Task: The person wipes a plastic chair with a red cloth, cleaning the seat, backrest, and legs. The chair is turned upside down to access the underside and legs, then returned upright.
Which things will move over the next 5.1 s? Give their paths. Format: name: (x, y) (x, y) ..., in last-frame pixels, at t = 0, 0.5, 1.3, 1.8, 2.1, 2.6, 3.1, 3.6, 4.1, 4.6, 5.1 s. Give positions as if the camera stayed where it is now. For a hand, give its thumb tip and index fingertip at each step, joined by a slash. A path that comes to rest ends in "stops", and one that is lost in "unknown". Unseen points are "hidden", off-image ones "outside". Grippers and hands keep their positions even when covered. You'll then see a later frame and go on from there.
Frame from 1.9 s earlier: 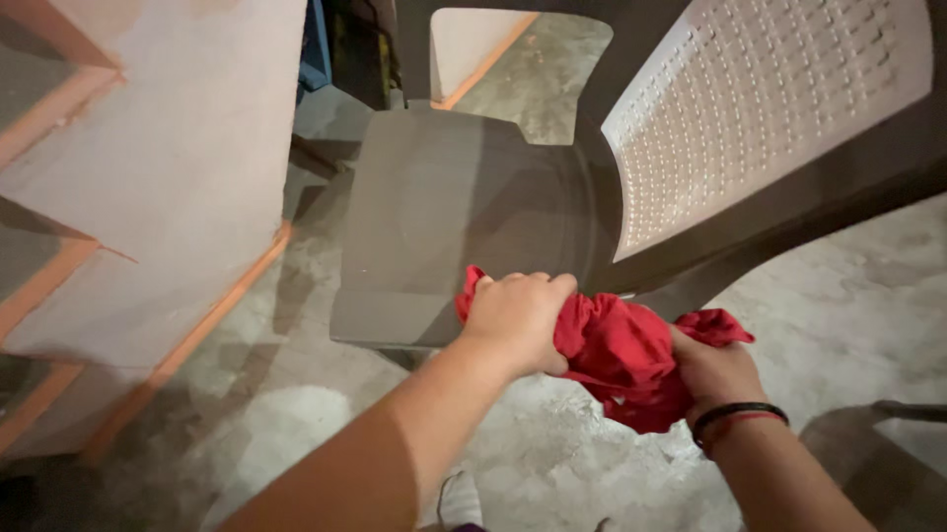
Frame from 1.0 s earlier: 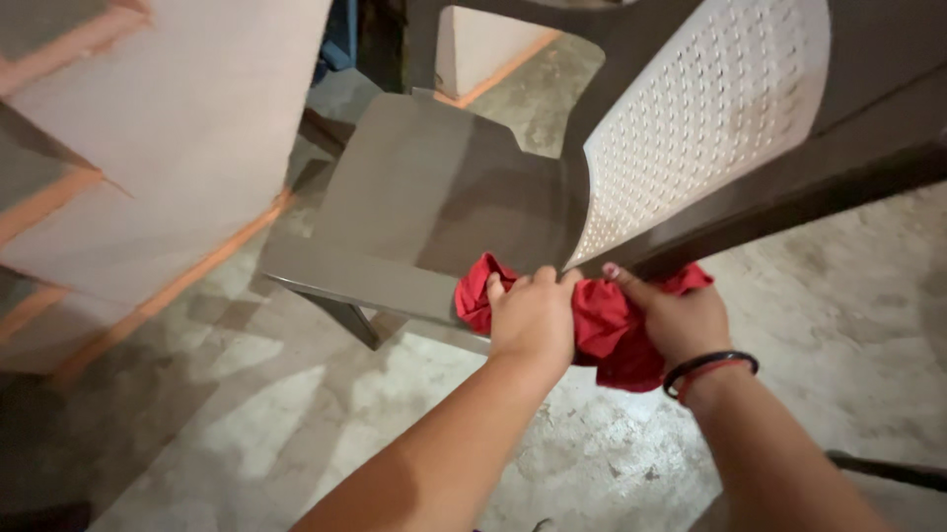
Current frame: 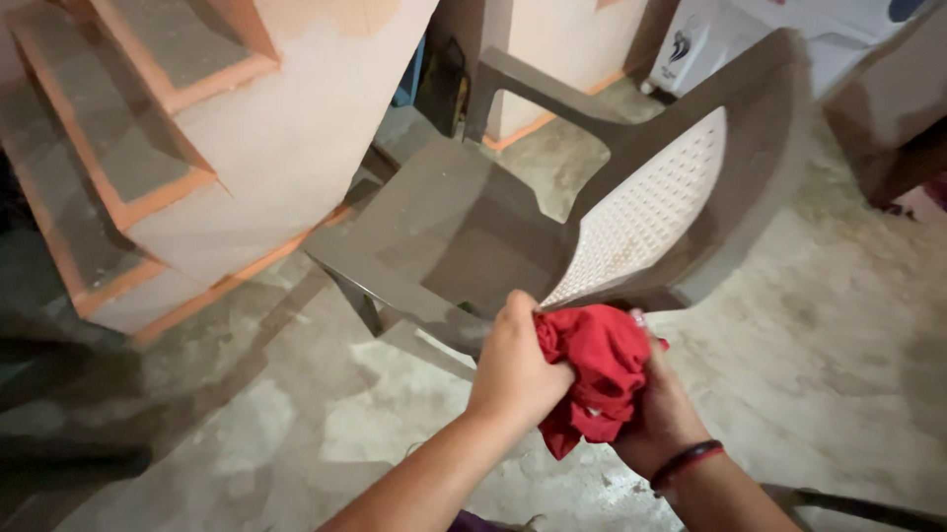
red cloth: (596, 369) (765, 386) (716, 233) (756, 170) (756, 191) (744, 208) (767, 114) (760, 62) (777, 79) (777, 138) (760, 108)
brown plastic armchair with white mesh back: (540, 244) (540, 244) (542, 222) (534, 216) (527, 222) (525, 205) (554, 210) (561, 212) (564, 218) (553, 217) (548, 216)
left hand: (561, 357)/(535, 322) (729, 408)/(710, 315) (671, 328)/(665, 306) (672, 328)/(663, 315) (673, 322)/(671, 320) (740, 308)/(734, 277) (787, 209)/(730, 163) (785, 173)/(729, 118) (796, 179)/(737, 126) (784, 235)/(745, 208) (648, 231)/(641, 196)
right hand: (645, 323)/(591, 323) (812, 346)/(749, 338) (714, 218)/(744, 192) (765, 143)/(792, 112) (768, 178)/(805, 154) (704, 213)/(756, 212) (756, 112)/(797, 77) (759, 48)/(780, 11) (777, 74)/(791, 47) (776, 134)/(799, 111) (681, 182)/(695, 134)

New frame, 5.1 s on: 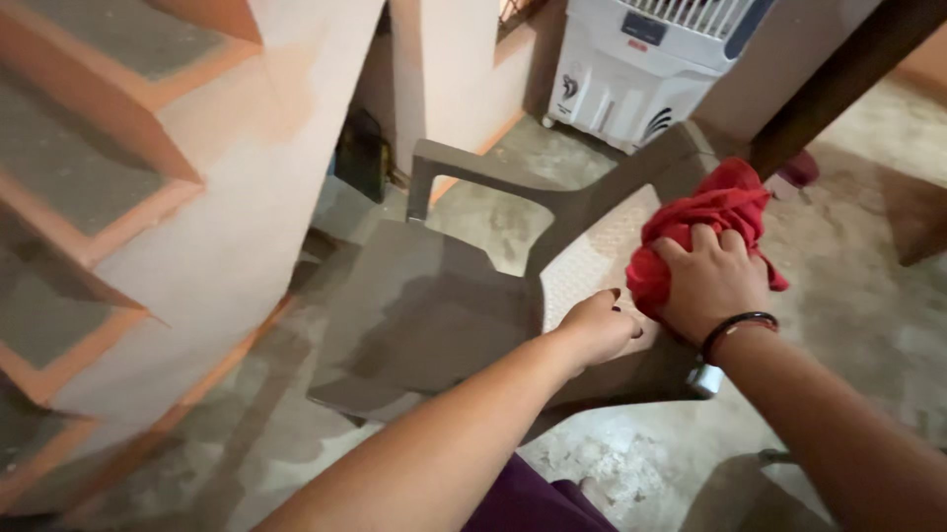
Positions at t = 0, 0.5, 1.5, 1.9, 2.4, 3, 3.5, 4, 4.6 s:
red cloth: (704, 229) (616, 264) (611, 252) (583, 329) (568, 338) (587, 195) (569, 250) (526, 332) (523, 272)
left hand: (636, 329)/(615, 289) (589, 289)/(587, 267) (589, 276)/(596, 261) (573, 320)/(592, 309) (544, 307)/(560, 293) (534, 256)/(549, 259) (515, 270)/(518, 256) (493, 301)/(496, 289) (498, 301)/(498, 294)
right hand: (656, 291)/(657, 249) (644, 275)/(620, 254) (640, 274)/(629, 266) (598, 352)/(593, 338) (590, 349)/(582, 338) (610, 212)/(598, 204) (587, 262)/(584, 259) (552, 346)/(553, 341) (535, 279)/(534, 278)

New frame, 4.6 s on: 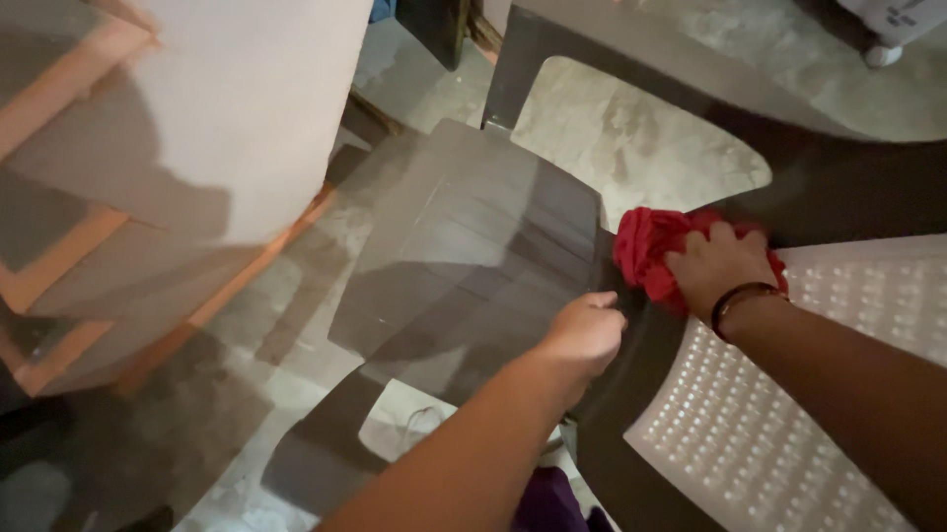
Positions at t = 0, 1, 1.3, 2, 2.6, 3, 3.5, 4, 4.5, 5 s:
red cloth: (666, 254) (613, 344) (604, 399) (653, 522) outside outside hidden outside outside outside
brown plastic armchair with white mesh back: (629, 325) (629, 325) (629, 325) (629, 325) (629, 325) (629, 325) (629, 325) (709, 348) (700, 354) (682, 361)
left hand: (619, 321)/(617, 294) (569, 333)/(569, 310) (568, 352)/(573, 325) (607, 440)/(621, 386) outside outside outside outside outside outside
right hand: (688, 275)/(683, 267) (614, 390)/(613, 364) (621, 438)/(610, 406) outside outside outside unknown

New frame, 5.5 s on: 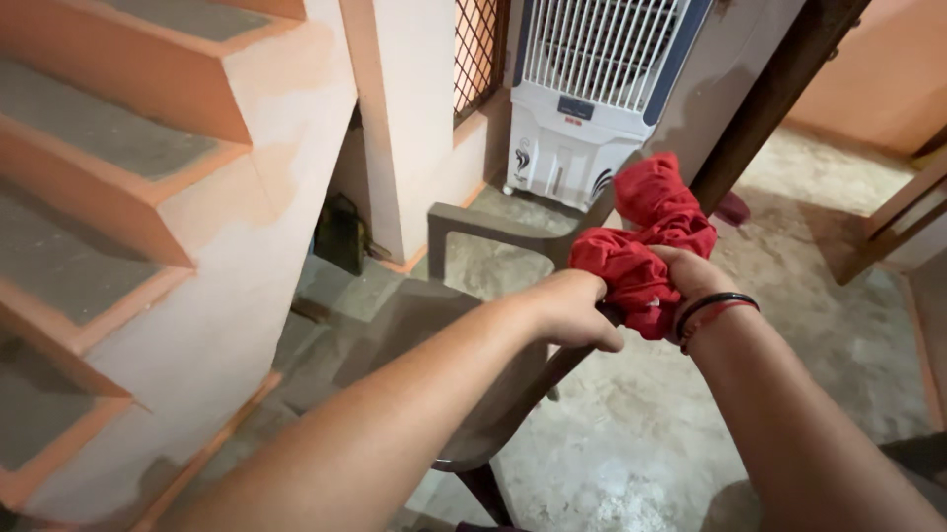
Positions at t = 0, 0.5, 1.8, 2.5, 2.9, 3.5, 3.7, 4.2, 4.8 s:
red cloth: (645, 248) (585, 190) (429, 129) (416, 96) (396, 93) (423, 89) (389, 127) (402, 119) (388, 109)
brown plastic armchair with white mesh back: (488, 347) (522, 335) (468, 299) (478, 274) (476, 274) (447, 276) (443, 284) (439, 271) (425, 264)
left hand: (613, 347)/(596, 323) (498, 243)/(505, 225) (371, 157)/(385, 140) (367, 149)/(359, 137) (357, 145)/(354, 128) (349, 149)/(355, 133) (343, 144)/(356, 128) (325, 143)/(340, 122) (345, 121)/(351, 115)
right hand: (638, 246)/(621, 251) (572, 172)/(553, 173) (432, 144)/(429, 101) (427, 112)/(424, 64) (367, 138)/(409, 75) (411, 112)/(452, 90) (355, 147)/(395, 136) (388, 132)/(418, 100) (376, 123)/(394, 92)

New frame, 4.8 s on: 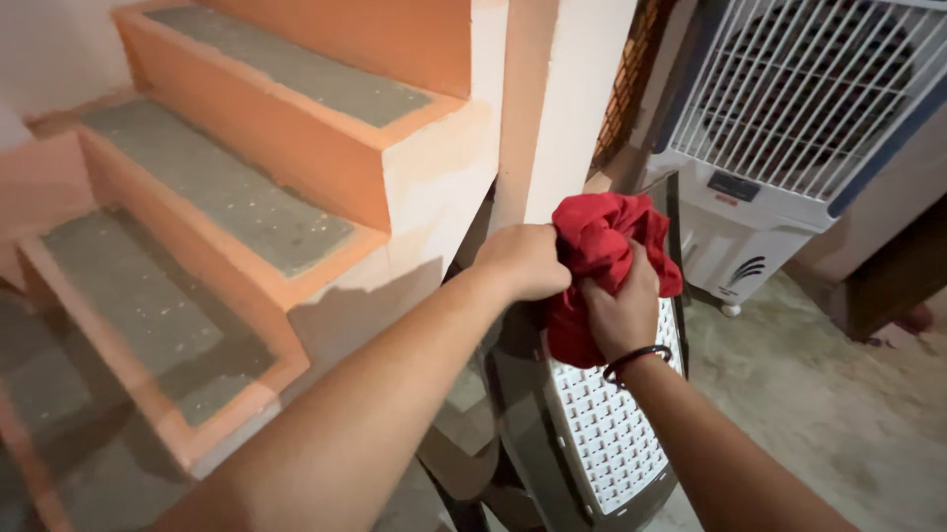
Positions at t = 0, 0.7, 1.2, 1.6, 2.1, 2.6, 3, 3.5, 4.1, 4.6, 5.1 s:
red cloth: (607, 259) (614, 226) (545, 252) (465, 288) (454, 341) (483, 388) (462, 419) (445, 435) (461, 421) (490, 374) (506, 351)
brown plastic armchair with white mesh back: (580, 406) (592, 390) (545, 406) (511, 417) (522, 427) (559, 438) (535, 452) (517, 461) (513, 451) (531, 438) (533, 428)
left hand: (552, 274)/(550, 256) (526, 289)/(517, 261) (471, 280)/(469, 271) (420, 299)/(417, 293) (424, 358)/(420, 354) (455, 409)/(455, 395) (436, 431)/(442, 413) (426, 442)/(433, 440) (405, 433)/(390, 419) (445, 382)/(432, 339) (464, 350)/(460, 330)
right hand: (588, 276)/(618, 237) (622, 213)/(627, 202) (526, 266)/(552, 237) (451, 315)/(475, 273) (448, 374)/(462, 327) (477, 421)/(491, 376) (457, 448)/(468, 406) (439, 458)/(451, 420) (455, 419)/(473, 398) (486, 368)/(508, 350) (497, 338)/(520, 333)

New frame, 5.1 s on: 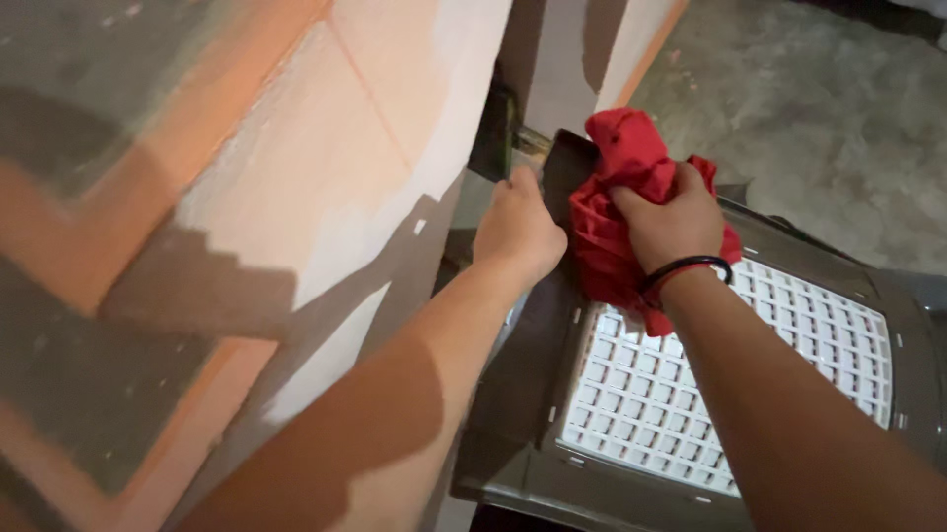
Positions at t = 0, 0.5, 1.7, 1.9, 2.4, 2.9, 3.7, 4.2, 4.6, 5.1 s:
red cloth: (632, 214) (635, 202) (680, 231) (668, 235) (667, 262) (642, 292) (721, 258) (789, 238) (767, 232) (763, 229)
brown plastic armchair with white mesh back: (718, 377) (732, 370) (690, 362) (680, 364) (655, 377) (639, 410) (672, 391) (678, 355) (659, 339) (652, 335)
left hand: (543, 225)/(528, 182) (587, 206)/(572, 128) (612, 223)/(573, 139) (609, 216)/(550, 154) (615, 235)/(593, 218) (611, 275)/(584, 280) (696, 238)/(660, 240) (719, 247)/(677, 222) (703, 244)/(660, 204) (695, 231)/(670, 180)
right hand: (615, 191)/(659, 169) (614, 194)/(644, 151) (681, 219)/(708, 198) (668, 221)/(691, 201) (661, 236)/(672, 221) (644, 275)/(653, 260) (736, 275)/(757, 238) (801, 259)/(835, 231) (779, 245)/(810, 224) (781, 247)/(811, 224)

